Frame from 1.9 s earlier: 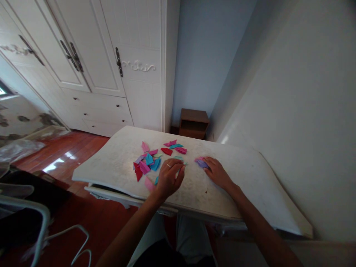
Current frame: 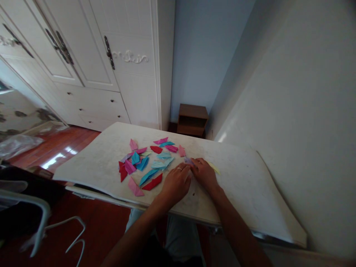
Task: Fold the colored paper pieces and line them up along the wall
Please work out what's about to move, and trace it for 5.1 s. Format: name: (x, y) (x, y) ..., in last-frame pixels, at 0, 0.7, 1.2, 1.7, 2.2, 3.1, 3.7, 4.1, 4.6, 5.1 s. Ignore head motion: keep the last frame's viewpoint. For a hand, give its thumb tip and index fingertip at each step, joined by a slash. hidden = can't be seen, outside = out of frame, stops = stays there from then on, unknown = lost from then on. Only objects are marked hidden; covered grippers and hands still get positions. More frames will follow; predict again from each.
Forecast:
blue folded paper: (135, 158) (135, 158) (135, 158) (135, 158) (135, 158) (140, 161) (155, 150) (157, 152) (160, 157) (159, 156)
left hand: (189, 176)/(192, 168) (157, 188)/(159, 176) (159, 191)/(163, 178) (153, 188)/(156, 176) (142, 182)/(146, 176) (135, 174)/(136, 162) (135, 174)/(136, 163) (134, 174)/(135, 163) (134, 172)/(133, 163) (125, 170)/(128, 163)
right hand: (190, 164)/(189, 158) (172, 178)/(167, 170) (163, 171)/(157, 167) (171, 166)/(170, 155) (174, 170)/(171, 165) (141, 166)/(137, 162) (156, 155)/(154, 152) (161, 154)/(160, 151) (162, 156)/(161, 153) (159, 159)/(157, 150)

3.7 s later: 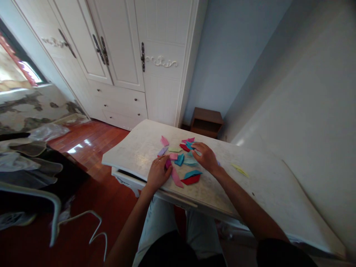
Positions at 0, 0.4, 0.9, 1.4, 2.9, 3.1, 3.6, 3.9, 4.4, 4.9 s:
blue folded paper: (190, 146) (192, 148) (192, 153) (190, 152) (173, 141) (173, 141) (173, 141) (170, 135) stops
lavender folded paper: (162, 151) (162, 151) (162, 151) (162, 151) (163, 150) (161, 150) (155, 149) stops
red folded paper: (184, 148) (184, 148) (184, 148) (184, 148) (184, 148) (184, 148) (183, 142) (182, 138) stops
dark pink folded paper: hidden (184, 152) (184, 152) (182, 151) (185, 152) (185, 152) (187, 152) (184, 151) (182, 149) (179, 147)
left hand: (170, 166)/(171, 156) (170, 166)/(171, 156) (170, 164)/(169, 156) (162, 161)/(164, 155) (161, 165)/(164, 155) (168, 162)/(172, 156) (188, 155)/(187, 147) (185, 151)/(182, 141) (167, 148)/(166, 142) (156, 146)/(156, 139)
right hand: (191, 151)/(188, 148) (198, 150)/(195, 147) (195, 152)/(193, 150) (190, 155)/(189, 147) (200, 168)/(196, 162) (218, 165)/(216, 159) (214, 164)/(212, 156) (196, 154)/(194, 148) (204, 154)/(203, 148) (179, 157)/(178, 154)

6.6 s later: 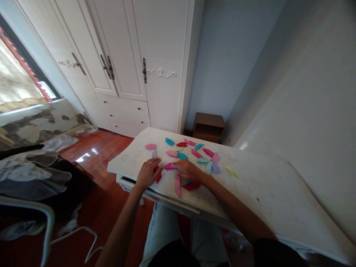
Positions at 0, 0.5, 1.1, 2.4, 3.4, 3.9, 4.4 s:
yellow folded paper: (231, 171) hidden hidden (235, 172) (225, 186) (208, 174) (217, 177)
red folded paper: (192, 186) (192, 186) (201, 191) (197, 190) stops
lavender folded paper: (216, 168) (217, 165) (219, 165) (219, 165) (215, 177) (203, 168) (203, 168)
pink folded paper: (216, 157) (219, 154) stops
left hand: (162, 167)/(162, 160) (177, 174)/(177, 164) (202, 196)/(205, 191) (176, 172)/(177, 171) stops
right hand: (176, 173)/(169, 169) (212, 166)/(208, 161) (214, 163)/(211, 159) (242, 182)/(240, 173) (230, 198)/(227, 198) (207, 190)/(206, 181) (229, 194)/(227, 187)

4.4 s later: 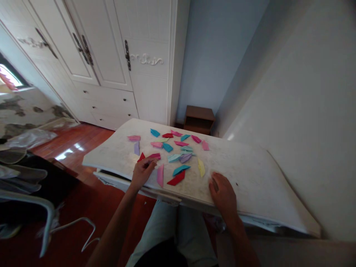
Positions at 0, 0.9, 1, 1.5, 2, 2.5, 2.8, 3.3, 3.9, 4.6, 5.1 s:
left hand: (156, 162)/(158, 160) (155, 163)/(156, 167) (156, 163)/(156, 167) (156, 165)/(156, 169) (157, 164)/(158, 167) stops
right hand: (210, 181)/(209, 175) (225, 181)/(220, 182) (222, 181)/(218, 182) (220, 181)/(216, 181) (216, 181)/(212, 182) (214, 182)/(211, 184) (213, 182)/(209, 184) (213, 184)/(210, 186) stops

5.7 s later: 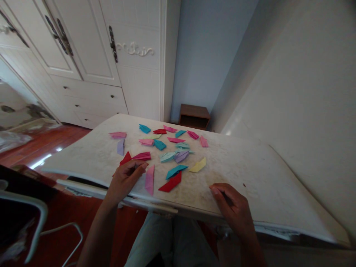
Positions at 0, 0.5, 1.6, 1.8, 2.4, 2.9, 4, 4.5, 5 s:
yellow folded paper: (198, 165) (198, 165) (198, 165) (199, 163) (203, 166) (209, 169) (261, 146) (257, 146) (261, 144)
left hand: (147, 166)/(148, 166) (152, 180)/(152, 173) (205, 192)/(204, 187) (208, 185)/(207, 177) (202, 173)/(195, 162) (206, 170)/(200, 168) (216, 182)/(209, 179) (217, 182)/(211, 182) unknown
right hand: (214, 190)/(210, 191) (215, 192)/(210, 192) (212, 174)/(210, 162) (206, 163)/(206, 154) (214, 164)/(215, 164) (214, 170)/(210, 168) (266, 145)/(270, 145) (259, 149)/(255, 147) (253, 145)/(257, 143)

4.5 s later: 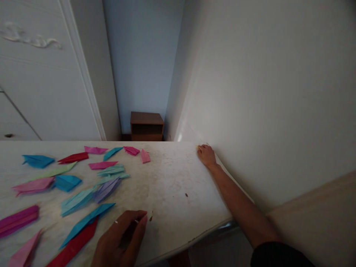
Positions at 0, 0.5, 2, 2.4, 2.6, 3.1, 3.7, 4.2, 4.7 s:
red folded paper: (75, 246) (75, 246) (82, 242) (84, 238) (83, 234) (98, 221) (157, 162) (186, 147) (188, 146)
right hand: (199, 150)/(197, 148) (195, 147)/(199, 144) (147, 206)/(161, 205) (147, 205)/(162, 205) (148, 205)/(162, 204) (147, 205)/(161, 204) (146, 202)/(159, 203) (144, 203)/(156, 202) (162, 177)/(172, 177)

